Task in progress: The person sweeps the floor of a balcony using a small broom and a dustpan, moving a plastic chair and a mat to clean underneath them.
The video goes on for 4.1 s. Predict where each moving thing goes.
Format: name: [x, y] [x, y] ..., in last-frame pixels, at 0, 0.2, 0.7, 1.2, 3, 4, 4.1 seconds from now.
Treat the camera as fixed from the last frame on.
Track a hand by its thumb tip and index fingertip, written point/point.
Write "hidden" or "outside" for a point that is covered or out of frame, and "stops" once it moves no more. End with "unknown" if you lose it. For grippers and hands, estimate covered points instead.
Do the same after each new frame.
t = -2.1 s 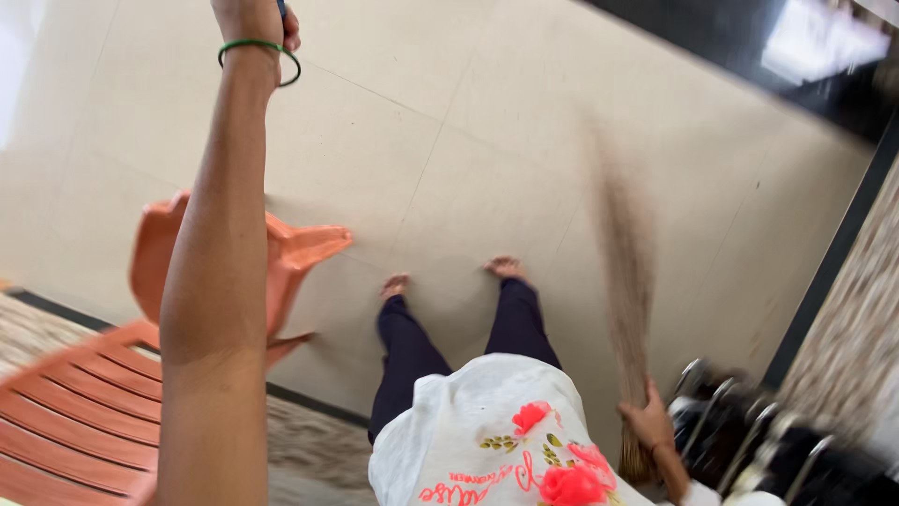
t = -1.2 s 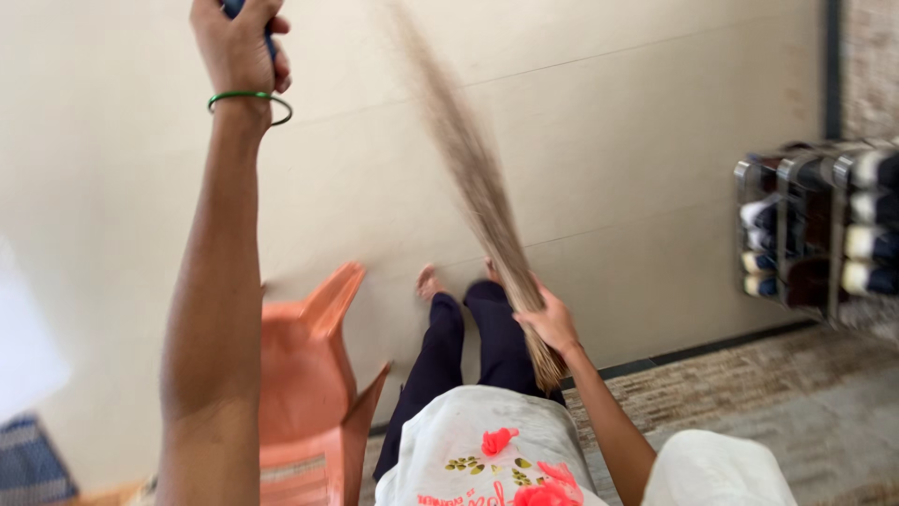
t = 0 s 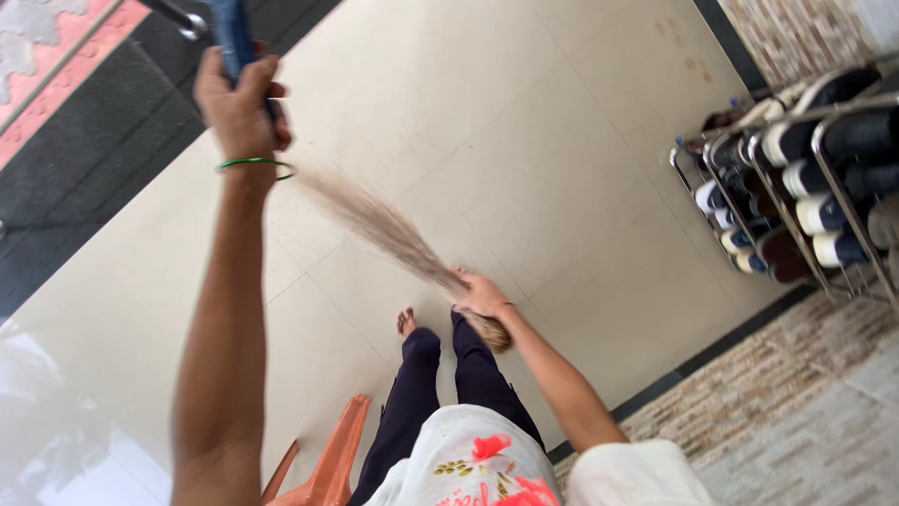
brown stick broom: [405, 246] [501, 168] [472, 129] [386, 79] outside outside outside
blue plastic dustpan: [233, 28] outside outside outside hidden outside outside
left hand: [270, 59]/[261, 55] [258, 57]/[250, 55] outside outside outside outside outside
right hand: [455, 310]/[452, 271] [536, 274]/[551, 246] [469, 197]/[478, 192] [443, 149]/[446, 115] [493, 39]/[498, 39] outside outside

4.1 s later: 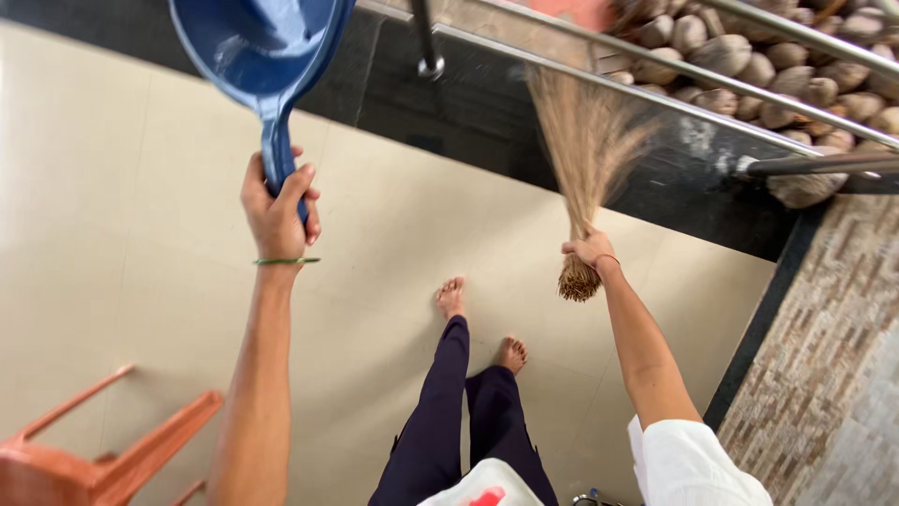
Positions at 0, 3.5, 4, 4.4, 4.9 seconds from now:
brown stick broom: [583, 183] [225, 195] [355, 175] [202, 60] outside
blue plastic dustpan: [263, 35] hidden hidden outside outside
right hand: [563, 248]/[575, 232] [254, 247]/[266, 224] [346, 225]/[364, 217] [185, 109]/[207, 122] [54, 109]/[69, 83]

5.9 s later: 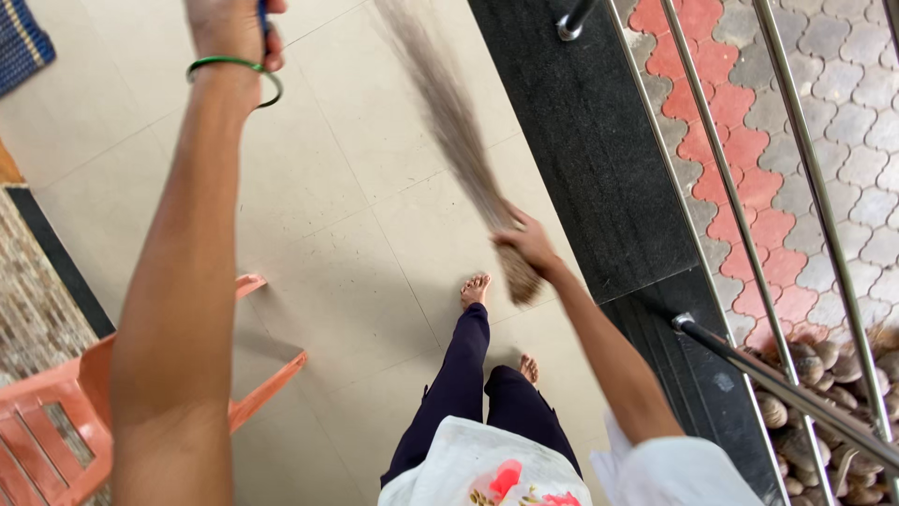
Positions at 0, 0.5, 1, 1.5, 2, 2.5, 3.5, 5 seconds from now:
brown stick broom: [464, 155] [654, 305] [529, 69] [579, 425] [537, 147] [543, 195] [355, 29] [246, 100]
blue plastic dustpan: [263, 17] outside [240, 84] [278, 323] [295, 415] hidden hidden outside
left hand: outside/[268, 1] outside [233, 46]/[233, 61] [255, 310]/[277, 318] [267, 420]/[286, 433] unknown
right hand: [498, 247]/[509, 209] [630, 284]/[624, 282] [562, 126]/[560, 125] [641, 411]/[605, 392] [596, 153]/[587, 132] [638, 186]/[614, 177] [405, 71]/[404, 62] [323, 116]/[305, 91]

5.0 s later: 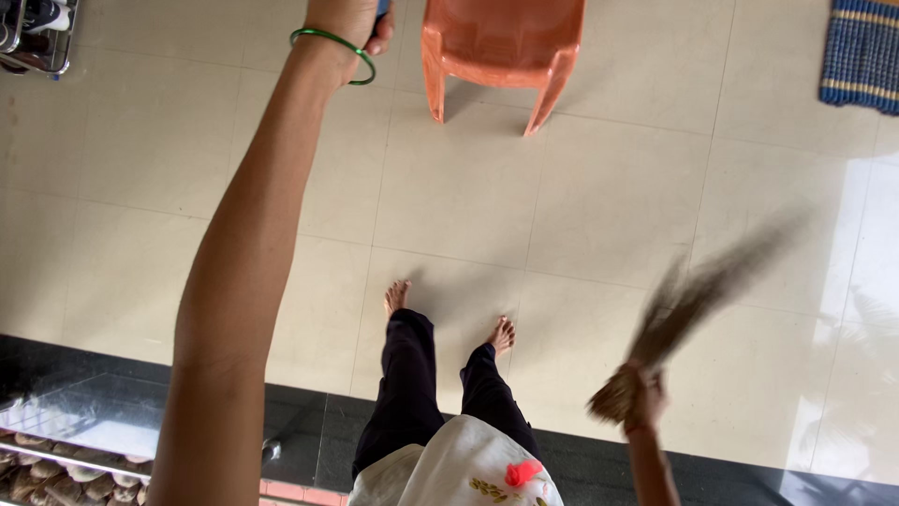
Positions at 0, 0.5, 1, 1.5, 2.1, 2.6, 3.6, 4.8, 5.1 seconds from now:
brown stick broom: [677, 316] [228, 297] [391, 67] [171, 165] outside outside outside [426, 189] [531, 292]
blue plastic dustpan: [382, 7] outside outside outside outside outside outside outside outside
left hand: outside/[377, 10] outside outside outside outside outside outside outside outside
right hand: [625, 366]/[650, 357] [246, 321]/[249, 293] [376, 144]/[393, 134] [195, 181]/[197, 163] outside [229, 14]/[244, 24] [217, 27]/[240, 31] [424, 222]/[405, 213] [473, 285]/[499, 301]

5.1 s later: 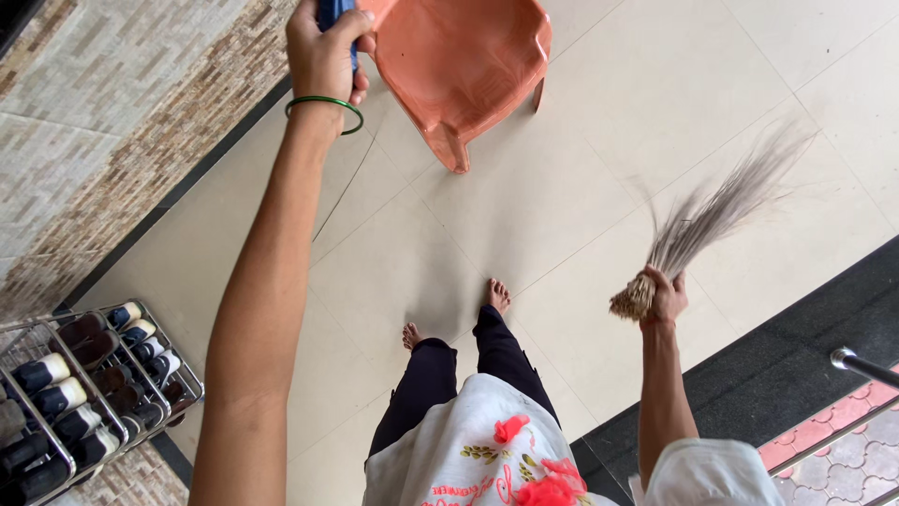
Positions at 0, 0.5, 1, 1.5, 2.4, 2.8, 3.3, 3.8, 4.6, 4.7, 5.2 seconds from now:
brown stick broom: [695, 232] [525, 244] [570, 298] [85, 236] [124, 260] [129, 243] [125, 211] outside [157, 157] [186, 139] [401, 58]
blue plastic dustpan: [334, 13] [363, 11] [201, 117] outside [71, 274] [82, 264] [23, 221] outside [17, 60] outside outside
thin loose broom stick: [343, 193] [343, 193] [343, 193] [351, 185] [367, 171] [338, 179] [355, 179] hidden hidden hidden hidden
left hand: [361, 15]/[353, 21] [384, 65]/[374, 63] [299, 222]/[272, 208] [144, 325]/[122, 278] [161, 277]/[120, 270] [172, 266]/[132, 260] [165, 248]/[129, 227] [41, 302]/[10, 257] [167, 238]/[148, 167] [217, 171]/[238, 142] [383, 37]/[394, 32]
right hand: [642, 271]/[670, 261] [548, 282]/[550, 274] [476, 380]/[546, 360] [186, 383]/[179, 345] [336, 200]/[348, 199] [350, 205]/[355, 205] [330, 160]/[321, 156] outside [168, 256]/[220, 212] [192, 224]/[232, 196] [381, 17]/outside

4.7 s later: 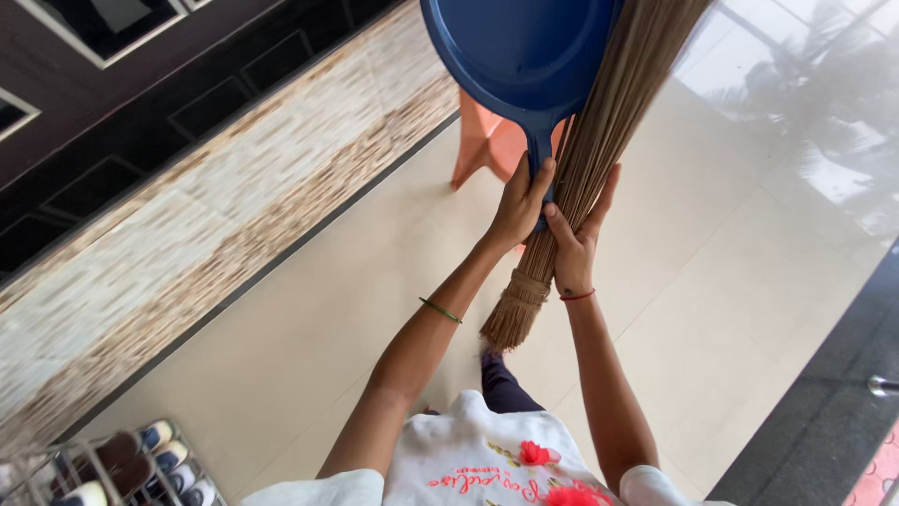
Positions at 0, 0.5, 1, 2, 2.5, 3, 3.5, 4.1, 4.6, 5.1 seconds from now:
brown stick broom: [601, 126] [613, 120] [617, 76] [664, 169] [582, 254] [527, 261] [497, 161] [565, 175] [450, 205] [628, 138]
blue plastic dustpan: [520, 49] [677, 9] outside [714, 53] [603, 125] [514, 160] [476, 164] outside outside outside
orange plastic chair: [499, 141] [499, 141] [499, 141] [436, 152] [255, 320] [247, 343] [231, 325] stops
left hand: [555, 173]/[552, 158] [607, 104]/[605, 103] [547, 19]/[536, 1] [349, 137]/[340, 101] [81, 344]/[35, 319] [39, 362]/[14, 347] [492, 234]/[483, 239] [508, 49]/[494, 53] outside outside
right hand: [549, 210]/[621, 172] [615, 89]/[633, 78] [623, 27]/[620, 30] [668, 107]/[667, 104] [571, 196]/[577, 193] [508, 220]/[512, 219] [481, 235]/[480, 228] [569, 199]/[556, 211] [487, 234]/[488, 223] [612, 188]/[626, 178]

